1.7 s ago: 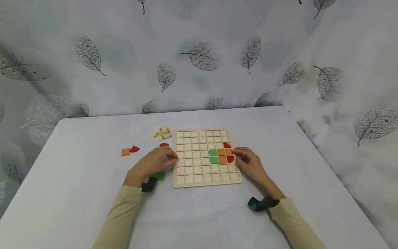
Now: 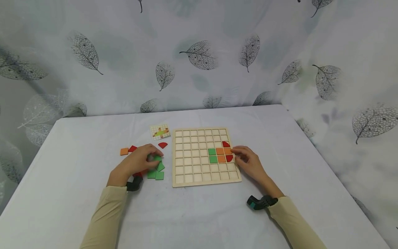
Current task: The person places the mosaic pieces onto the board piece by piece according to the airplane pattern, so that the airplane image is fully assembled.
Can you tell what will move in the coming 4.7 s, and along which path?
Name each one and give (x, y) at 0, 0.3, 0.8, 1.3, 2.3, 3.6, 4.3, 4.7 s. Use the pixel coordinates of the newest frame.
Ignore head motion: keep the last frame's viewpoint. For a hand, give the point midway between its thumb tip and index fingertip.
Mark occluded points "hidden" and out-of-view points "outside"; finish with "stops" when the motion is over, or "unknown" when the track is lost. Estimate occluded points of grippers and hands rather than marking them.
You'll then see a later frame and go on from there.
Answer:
green square tile: (158, 158) (162, 158) (176, 155) (191, 153) (204, 152) stops
left hand: (161, 161) (166, 159) (180, 156) (195, 155) (208, 153) (206, 154) (200, 156) (191, 156)

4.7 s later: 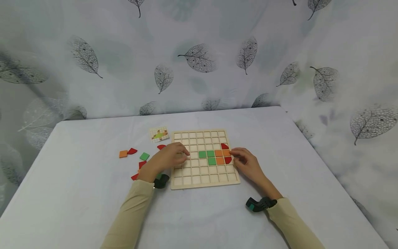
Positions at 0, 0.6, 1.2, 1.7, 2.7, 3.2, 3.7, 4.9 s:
green square tile: (158, 169) (158, 169) (158, 169) (158, 169) (163, 165) (164, 161) (169, 162) (196, 162)
left hand: (189, 158) (175, 162) (166, 168) (159, 168) (164, 167) (165, 164) (171, 165) (198, 164)

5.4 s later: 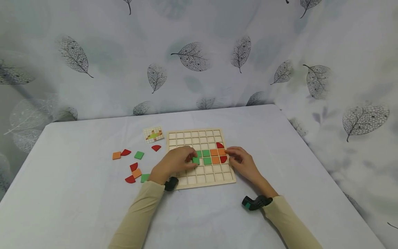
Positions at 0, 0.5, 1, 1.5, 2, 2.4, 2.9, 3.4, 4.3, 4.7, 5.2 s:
green square tile: (153, 180) (153, 180) (153, 180) (153, 180) (153, 180) (153, 180) (153, 180) (153, 180) (154, 174) (155, 171) (160, 169)
left hand: (199, 162) (199, 163) (199, 162) (197, 162) (190, 163) (181, 167) (167, 172) (159, 180) (155, 176) (157, 173) (162, 171)

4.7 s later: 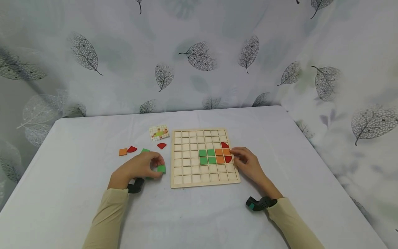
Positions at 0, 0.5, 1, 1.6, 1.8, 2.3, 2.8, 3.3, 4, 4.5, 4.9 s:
green square tile: (161, 169) (166, 167) (173, 165) (185, 160) (189, 158) (192, 154) stops
left hand: (163, 171) (167, 169) (175, 168) (188, 161) (191, 160) (195, 155) (195, 154) (196, 155) (189, 155) (179, 156) (170, 156)

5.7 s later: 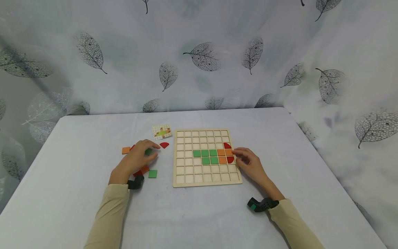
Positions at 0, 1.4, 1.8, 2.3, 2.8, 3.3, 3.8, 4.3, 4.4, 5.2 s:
green square tile: (149, 151) (153, 151) (158, 150) (167, 153) (176, 155) (186, 157) (192, 159) (198, 161) stops
left hand: (159, 153) (155, 153) (160, 152) (169, 154) (178, 157) (188, 159) (194, 160) (200, 164) (199, 164) (192, 161)

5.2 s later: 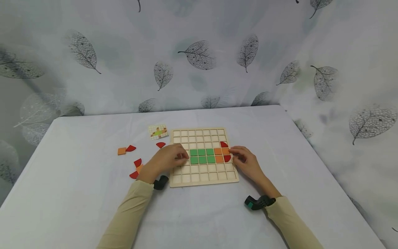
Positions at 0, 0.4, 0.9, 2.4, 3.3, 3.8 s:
green square tile: (149, 174) (149, 174) (149, 174) (150, 172) (162, 164) (170, 162)
left hand: (188, 161) (180, 162) (167, 164) (154, 173) (164, 165) (173, 164)

